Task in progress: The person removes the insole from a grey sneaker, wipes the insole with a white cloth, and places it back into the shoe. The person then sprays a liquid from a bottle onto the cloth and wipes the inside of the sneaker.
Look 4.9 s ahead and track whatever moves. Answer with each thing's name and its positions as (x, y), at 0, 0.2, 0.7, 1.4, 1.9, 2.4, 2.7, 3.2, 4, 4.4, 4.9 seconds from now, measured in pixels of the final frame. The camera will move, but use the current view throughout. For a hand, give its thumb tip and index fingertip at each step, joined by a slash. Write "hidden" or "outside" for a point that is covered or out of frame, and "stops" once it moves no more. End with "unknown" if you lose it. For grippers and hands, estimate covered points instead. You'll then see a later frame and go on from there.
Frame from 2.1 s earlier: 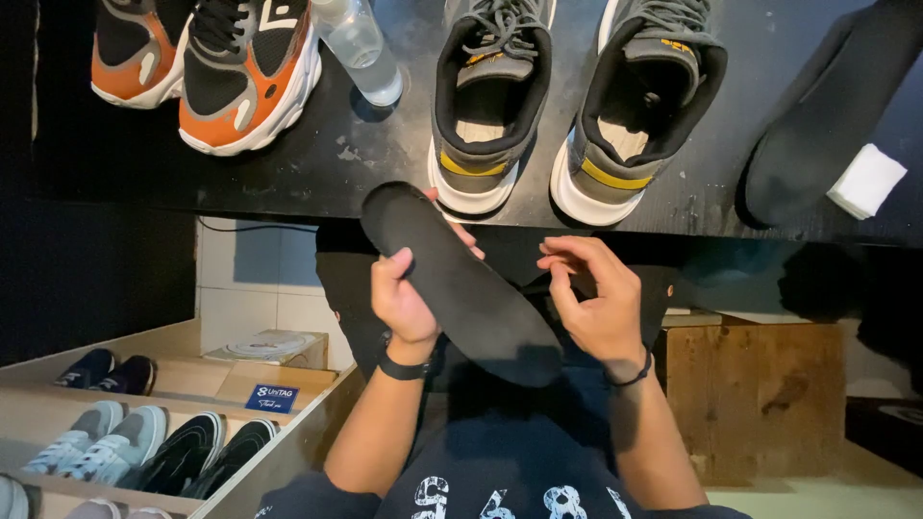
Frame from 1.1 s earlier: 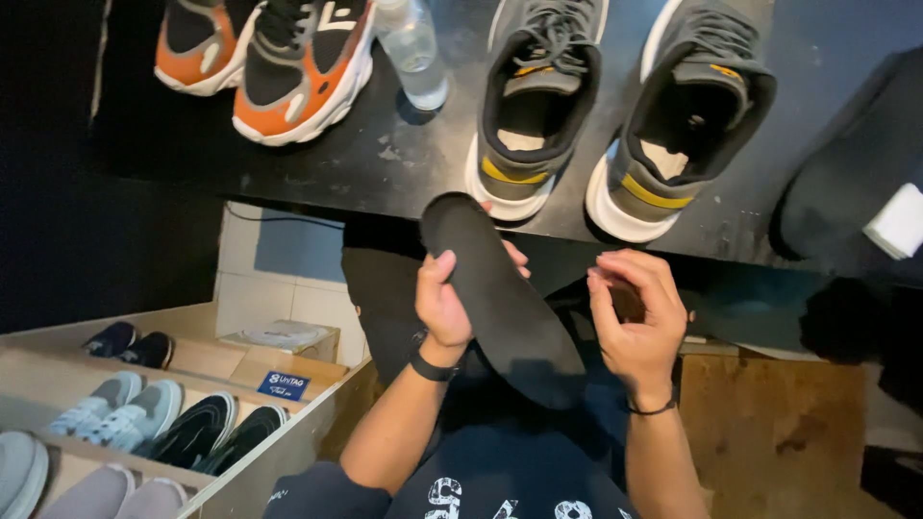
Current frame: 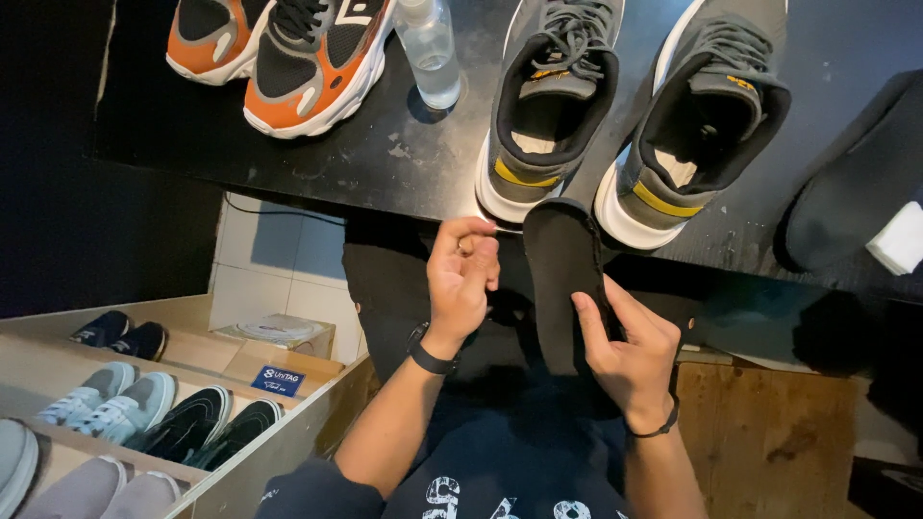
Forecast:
black insole: (571, 307) (565, 312) (567, 312) (539, 342) stops
left hand: (487, 239)/(491, 234) (542, 265)/(517, 246) (454, 227)/(473, 257) (514, 258)/(525, 263) (513, 270)/(525, 260) (503, 266)/(521, 267) (511, 267)/(523, 266) (489, 262)/(514, 265) (512, 260)/(517, 257) (511, 267)/(522, 261) (506, 254)/(514, 254)
right hand: (584, 294)/(590, 275) (577, 293)/(585, 276) (580, 303)/(581, 284) (550, 328)/(547, 309) (543, 327)/(540, 305) (542, 329)/(539, 309) (546, 328)/(544, 311) (546, 329)/(546, 312) stops

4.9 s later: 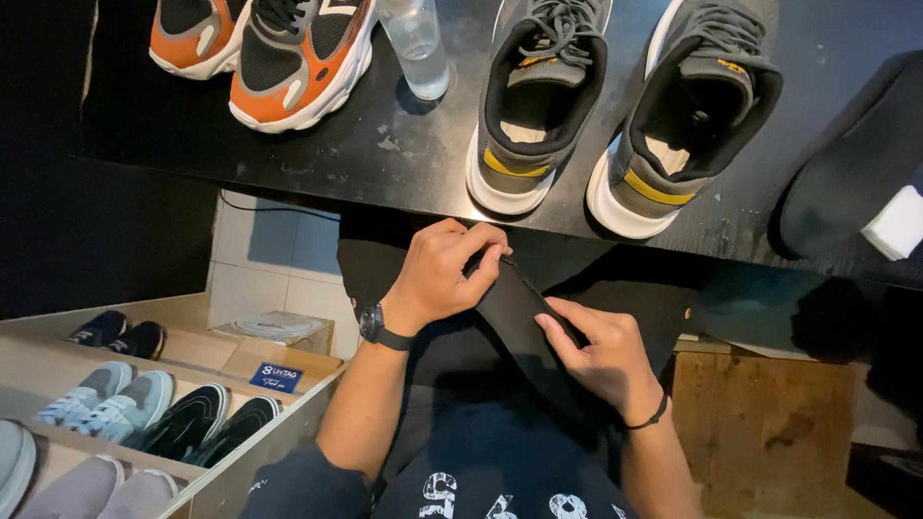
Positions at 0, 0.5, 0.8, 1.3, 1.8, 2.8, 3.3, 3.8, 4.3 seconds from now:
black insole: (529, 332) (531, 329) (534, 324) (512, 288) (437, 252) (647, 277) (705, 289) (832, 318) outside
grey sneaker with yellow heel stripe: (689, 104) (689, 104) (689, 104) (689, 104) (689, 104) (689, 104) (689, 104) (696, 112) (693, 203)
left hand: (498, 246)/(506, 246) (507, 261)/(506, 257) (501, 240)/(505, 239) (487, 262)/(488, 251) (371, 213)/(395, 192) (603, 314)/(614, 328) (734, 289)/(693, 274) (681, 68)/(723, 52) (753, 197)/(721, 157)
right hand: (545, 318)/(546, 305) (545, 317)/(547, 305) (553, 319)/(552, 307) (540, 298)/(539, 293) (609, 285)/(580, 255) (727, 237)/(709, 279) (728, 273)/(769, 257) (753, 343)/(911, 244) (889, 385)/outside

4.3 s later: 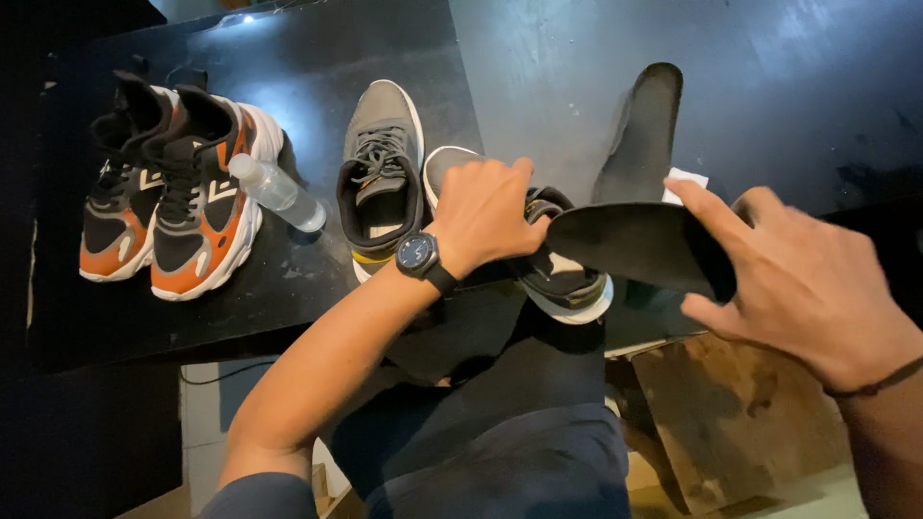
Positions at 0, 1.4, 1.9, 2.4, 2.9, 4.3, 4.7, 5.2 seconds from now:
black insole: (678, 248) (604, 250) (570, 242) (564, 248) (567, 258) (560, 243) (534, 230) (534, 230)
grey sneaker with yellow heel stripe: (519, 234) (513, 224) (512, 221) (515, 225) (515, 222) (514, 215) (508, 195) (508, 195)
left hand: (543, 216)/(507, 198) (545, 208)/(540, 182) (543, 203)/(542, 186) (537, 205)/(535, 192) (543, 213)/(550, 198) (532, 210)/(520, 192) (360, 193)/(357, 189) (383, 283)/(374, 265)
right hand: (682, 307)/(678, 176) (586, 283)/(626, 206) (555, 254)/(582, 210) (591, 271)/(587, 258) (586, 280)/(601, 282) (579, 290)/(590, 268) (584, 220)/(573, 199) (652, 203)/(646, 189)

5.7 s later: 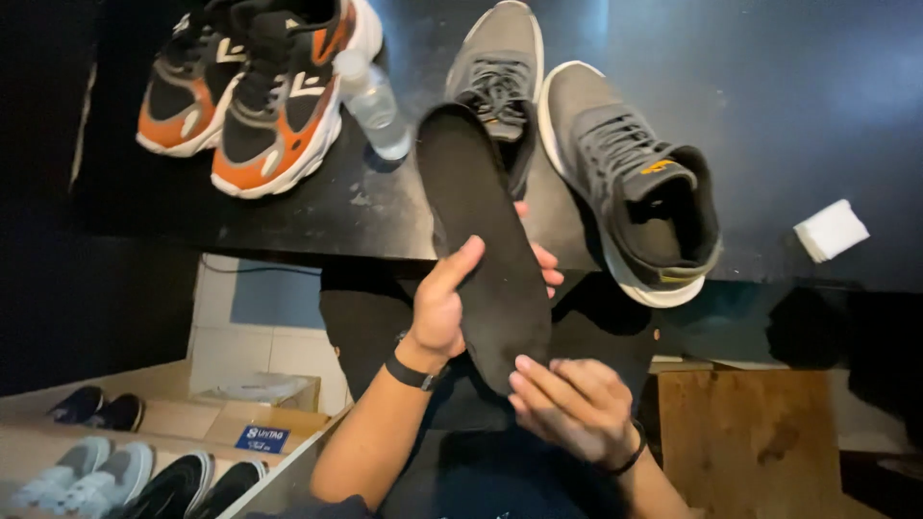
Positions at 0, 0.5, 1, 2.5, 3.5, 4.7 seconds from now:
black insole: (487, 248) (541, 335) (546, 362) (520, 337) (531, 337) (530, 334)
left hand: (477, 239)/(527, 214) (534, 313)/(533, 316) (512, 293)/(507, 338) (466, 276)/(493, 296) (488, 270)/(506, 282) (485, 273)/(500, 282)
right hand: (516, 399)/(515, 381) (548, 294)/(549, 286) (546, 318)/(538, 308) (538, 283)/(523, 285) (539, 302)/(537, 299) (535, 299)/(533, 293)

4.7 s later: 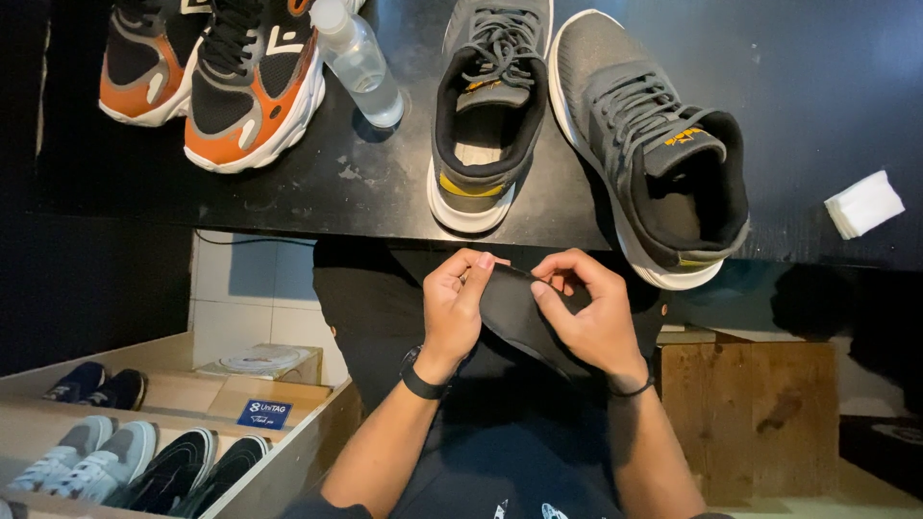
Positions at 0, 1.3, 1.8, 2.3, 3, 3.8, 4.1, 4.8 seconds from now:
black insole: (534, 320) (533, 325) (531, 325) (524, 307) (522, 309) (478, 287) (476, 285) (494, 291)
left hand: (485, 255)/(502, 264) (500, 265)/(514, 277) (501, 262)/(515, 274) (493, 253)/(502, 252) (482, 269)/(496, 302) (434, 265)/(420, 241) (501, 280)/(481, 252) (499, 288)/(485, 256)
right hand: (539, 283)/(537, 277) (549, 279)/(545, 285) (558, 273)/(548, 277) (556, 296)/(546, 272) (547, 293)/(560, 256) (553, 272)/(558, 309) (540, 276)/(550, 281) (558, 284)/(541, 270)

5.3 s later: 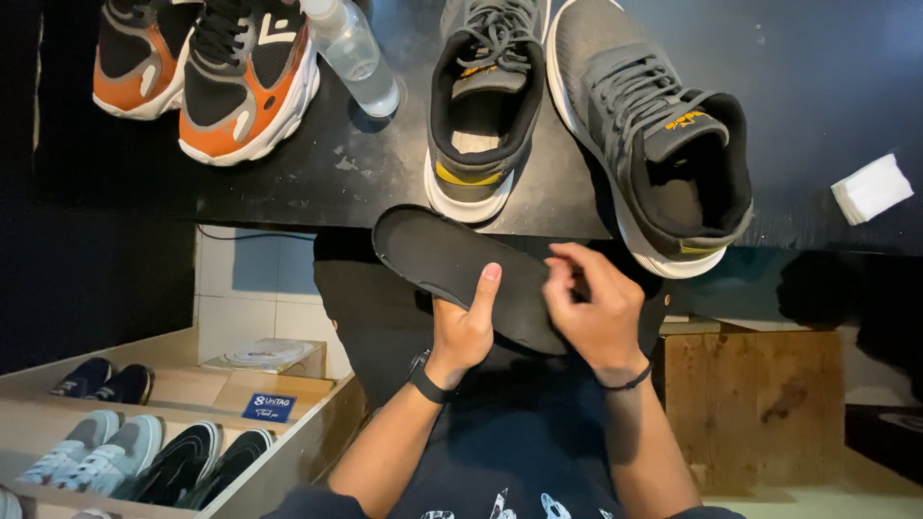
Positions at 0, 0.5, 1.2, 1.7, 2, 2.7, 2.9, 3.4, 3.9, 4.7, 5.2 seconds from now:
black insole: (483, 277) (480, 274) (478, 276) (479, 275) (479, 279) (440, 264) (451, 270) (451, 267) (455, 267) (449, 267) (441, 267)
left hand: (491, 272)/(478, 241) (491, 267)/(484, 242) (488, 270)/(479, 243) (490, 270)/(478, 242) (489, 273)/(475, 240) (463, 259)/(453, 232) (471, 265)/(464, 241) (472, 262)/(465, 238) (475, 261)/(470, 238) (471, 261)/(465, 236) (458, 259)/(449, 231)
right hand: (561, 260)/(552, 249) (532, 276)/(541, 250) (566, 258)/(554, 246) (531, 275)/(540, 251) (539, 271)/(544, 257) (537, 275)/(544, 259) (566, 261)/(548, 256) (541, 272)/(536, 260) (566, 267)/(554, 267) (564, 265)/(558, 267) (584, 260)/(574, 263)

